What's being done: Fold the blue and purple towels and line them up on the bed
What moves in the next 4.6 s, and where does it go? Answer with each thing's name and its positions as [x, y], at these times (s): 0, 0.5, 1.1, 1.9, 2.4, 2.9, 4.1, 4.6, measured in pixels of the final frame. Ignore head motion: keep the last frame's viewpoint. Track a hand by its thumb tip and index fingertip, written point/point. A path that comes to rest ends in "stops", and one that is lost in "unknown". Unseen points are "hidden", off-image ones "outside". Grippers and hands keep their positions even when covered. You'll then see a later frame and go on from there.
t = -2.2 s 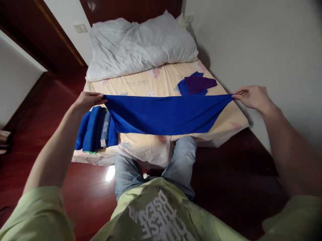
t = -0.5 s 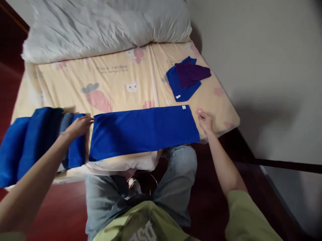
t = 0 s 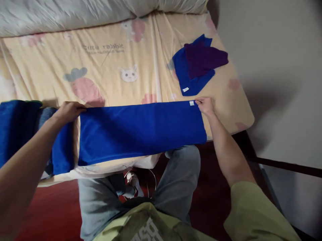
left hand: [85, 109]/[86, 109] [84, 101]/[82, 101] [138, 114]/[136, 102] [115, 115]/[106, 105] [118, 144]/[112, 132] [97, 157]/[86, 147] [97, 212]/[103, 204] [98, 212]/[103, 204]
right hand: [195, 100]/[195, 100] [196, 95]/[194, 95] [139, 112]/[140, 100] [177, 104]/[183, 97] [151, 134]/[153, 123] [189, 135]/[198, 130] [153, 159]/[152, 155] [150, 155]/[149, 155]

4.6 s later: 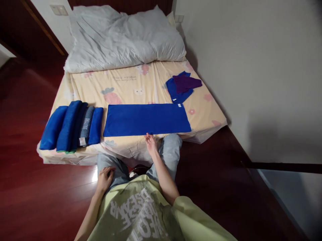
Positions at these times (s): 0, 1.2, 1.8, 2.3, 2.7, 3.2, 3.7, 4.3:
long blue towel with white tag: [147, 120] [147, 120] [149, 119] [149, 119] [149, 118] [153, 111] [151, 88] [128, 76]
left hand: [113, 170]/[116, 169] [149, 106]/[148, 106] [152, 105]/[149, 106] [150, 103]/[149, 106] [150, 101]/[149, 103] [149, 87]/[148, 89] [127, 39]/[123, 50] [41, 8]/[42, 20]
right hand: [151, 135]/[150, 136] [151, 133]/[150, 133] [152, 132]/[149, 133] [151, 133]/[149, 134] [152, 133]/[149, 134] [162, 127]/[159, 129] [185, 78]/[189, 85] unknown

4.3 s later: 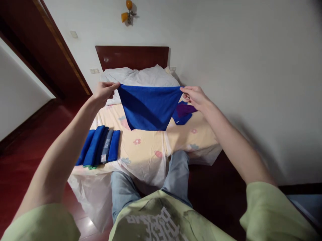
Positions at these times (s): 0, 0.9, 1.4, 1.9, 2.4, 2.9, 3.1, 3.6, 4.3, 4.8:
long blue towel with white tag: [149, 107] [143, 119] [143, 131] [145, 142] [145, 143] stops
left hand: [120, 85]/[118, 88] [121, 104]/[117, 109] [127, 145]/[126, 148] [131, 156]/[131, 163] [127, 140]/[127, 141] [132, 132]/[133, 132] [132, 132]/[132, 133] [131, 131]/[132, 131] [131, 131]/[132, 130] [131, 129]/[130, 129]

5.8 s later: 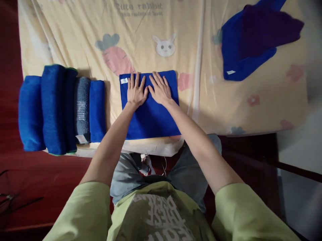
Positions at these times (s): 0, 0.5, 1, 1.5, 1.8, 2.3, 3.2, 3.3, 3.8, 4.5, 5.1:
long blue towel with white tag: [150, 105] [150, 105] [150, 105] [150, 105] [150, 105] [150, 105] [150, 113] [149, 113] [150, 108] stops
left hand: [148, 87]/[144, 77] [149, 99]/[146, 87] [153, 123]/[154, 111] [143, 131]/[141, 117] [134, 141]/[136, 130] [124, 144]/[132, 135] [123, 148]/[132, 144] [124, 147]/[132, 143] [123, 142]/[125, 137] [121, 132]/[122, 130] [121, 131]/[123, 130]
right hand: [151, 86]/[150, 76] [154, 94]/[156, 81] [152, 120]/[150, 107] [160, 124]/[158, 111] [174, 137]/[169, 126] [181, 140]/[173, 133] [180, 144]/[171, 141] [179, 144]/[171, 141] [182, 139]/[179, 134] [180, 128]/[178, 125] [179, 127]/[178, 126]

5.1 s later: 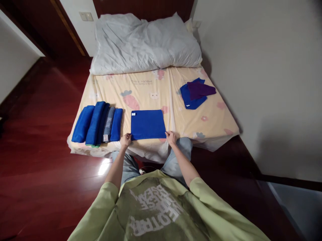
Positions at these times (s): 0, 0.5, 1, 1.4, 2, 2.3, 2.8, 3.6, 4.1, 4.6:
left hand: [131, 135]/[131, 135] [130, 135]/[131, 136] [131, 135]/[130, 136] [131, 135]/[130, 136] [132, 139]/[136, 137] [135, 141]/[137, 136] [131, 139]/[136, 136] [128, 143]/[132, 138] [130, 136]/[130, 137] [130, 136]/[130, 137]
right hand: [166, 133]/[165, 133] [166, 132]/[165, 132] [165, 132]/[165, 132] [166, 134]/[162, 133] [166, 138]/[162, 133] [165, 138]/[161, 133] [165, 136]/[161, 133] [167, 139]/[163, 137] [165, 134]/[165, 136] [165, 134]/[165, 135]

